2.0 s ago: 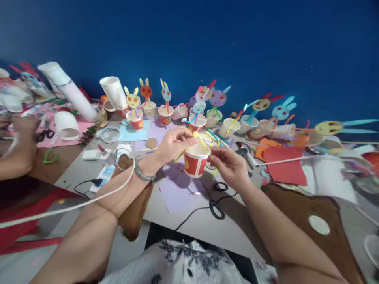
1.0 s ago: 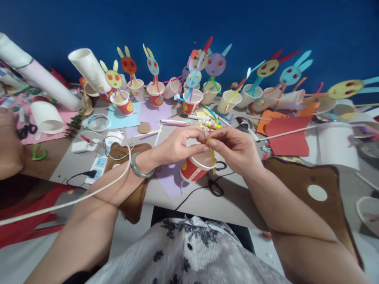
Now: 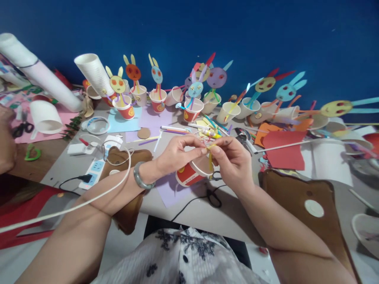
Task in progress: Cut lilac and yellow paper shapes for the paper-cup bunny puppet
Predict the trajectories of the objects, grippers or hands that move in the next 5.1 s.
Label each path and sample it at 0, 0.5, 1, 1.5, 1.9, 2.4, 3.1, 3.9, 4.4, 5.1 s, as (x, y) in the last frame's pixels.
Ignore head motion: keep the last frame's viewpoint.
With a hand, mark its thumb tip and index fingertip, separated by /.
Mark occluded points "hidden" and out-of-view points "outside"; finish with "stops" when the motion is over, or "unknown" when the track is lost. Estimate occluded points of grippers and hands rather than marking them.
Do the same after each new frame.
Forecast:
red paper cup with yellow straw and paper strip: (194, 170) (191, 168) (190, 169) (192, 173) (192, 169) (192, 169) (193, 158) (191, 151) (191, 142) (169, 145)
left hand: (211, 149)/(205, 152) (212, 148)/(207, 148) (208, 147)/(203, 149) (204, 145)/(200, 150) (207, 148)/(204, 145) (210, 155)/(204, 150) (197, 126)/(192, 133) (193, 124)/(188, 129) (190, 115)/(186, 119) (162, 120)/(156, 126)
right hand: (212, 145)/(213, 147) (208, 148)/(210, 144) (203, 150)/(209, 148) (201, 151)/(208, 148) (204, 148)/(208, 145) (205, 145)/(208, 143) (219, 134)/(216, 133) unknown

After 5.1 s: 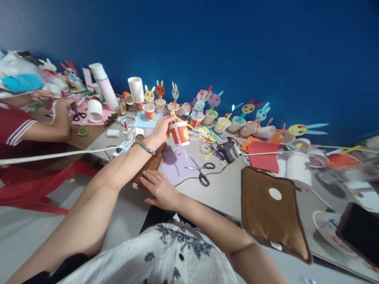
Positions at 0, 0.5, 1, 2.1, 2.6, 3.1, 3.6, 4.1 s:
red paper cup with yellow straw and paper strip: (180, 133) (186, 137) (186, 141) (188, 145) (189, 150) (191, 149) (190, 153) (196, 153)
left hand: (178, 116)/(174, 119) (187, 120)/(183, 124) (189, 125)/(185, 129) (190, 128)/(188, 131) (188, 134)/(187, 140) (191, 133)/(190, 140) (194, 136)/(191, 140) (202, 138)/(199, 140)
right hand: (146, 198)/(141, 180) (148, 188)/(145, 179) (149, 189)/(148, 184) (245, 210)/(250, 190) unknown

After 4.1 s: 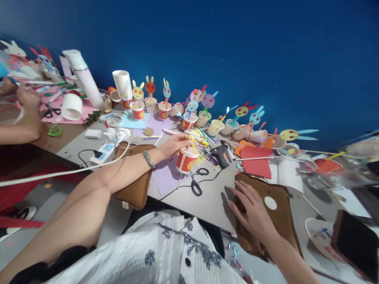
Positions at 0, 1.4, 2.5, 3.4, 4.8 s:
left hand: (194, 143)/(191, 144) (205, 146)/(198, 148) (203, 147)/(199, 150) (201, 145)/(197, 148) (200, 150)/(195, 151)
right hand: (231, 202)/(229, 189) (201, 152)/(202, 158) (200, 151)/(202, 160) (197, 153)/(199, 160) (213, 151)/(213, 150)

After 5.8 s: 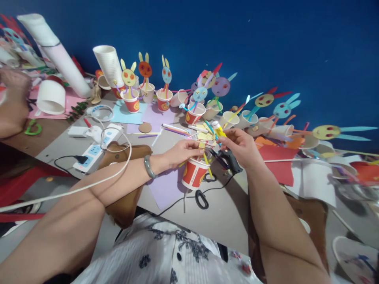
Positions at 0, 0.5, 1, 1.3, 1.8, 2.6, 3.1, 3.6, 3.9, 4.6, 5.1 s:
yellow glue stick: (219, 131) (220, 143) (215, 147) (214, 147) (226, 146) (229, 132) (214, 137) (215, 137) (214, 138) (219, 147) (212, 146)
right hand: (218, 137)/(222, 134) (218, 145)/(218, 139) (208, 149)/(209, 143) (206, 150)/(208, 143) (219, 147)/(221, 141) (223, 134)/(225, 126) (205, 147)/(213, 134) (205, 146)/(212, 134) (204, 147)/(211, 135) (212, 148)/(212, 144) (203, 148)/(207, 144)

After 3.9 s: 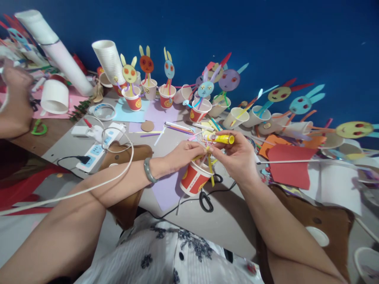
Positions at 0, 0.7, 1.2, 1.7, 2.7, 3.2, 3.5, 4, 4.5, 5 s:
yellow glue stick: (220, 138) (225, 149) (218, 148) (220, 152) (232, 143) (231, 140) (217, 152) (217, 154) (218, 151) (221, 150)
left hand: (208, 149)/(201, 159) (209, 155)/(206, 156) (209, 153)/(205, 155) (208, 155)/(206, 154) (210, 155)/(205, 156) (212, 158)/(206, 159) (206, 156)/(204, 157) stops
right hand: (209, 147)/(217, 135) (217, 150)/(217, 145) (207, 150)/(212, 145) (209, 154)/(212, 149) (222, 143)/(225, 140) (222, 141)/(226, 138) (208, 152)/(212, 150) (210, 153)/(213, 151) (212, 151)/(215, 149) (214, 150)/(218, 148)

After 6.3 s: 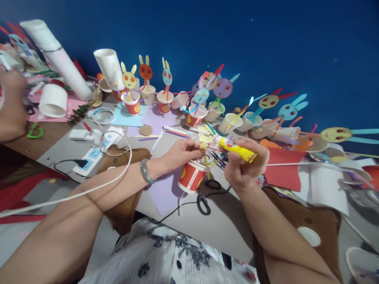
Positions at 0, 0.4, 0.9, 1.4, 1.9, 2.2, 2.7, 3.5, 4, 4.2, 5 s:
yellow glue stick: (237, 150) (221, 154) (226, 155) (221, 153) (233, 150) (219, 155) (217, 157) (223, 153) (220, 155) (215, 153) (232, 141)
right hand: (226, 153)/(234, 142) (215, 159)/(219, 148) (218, 161)/(224, 151) (213, 157)/(219, 148) (224, 152)/(228, 143) (210, 154)/(214, 150) (209, 156)/(211, 151) (212, 151)/(217, 148) (210, 154)/(214, 149) (207, 154)/(210, 149) (224, 140)/(227, 135)

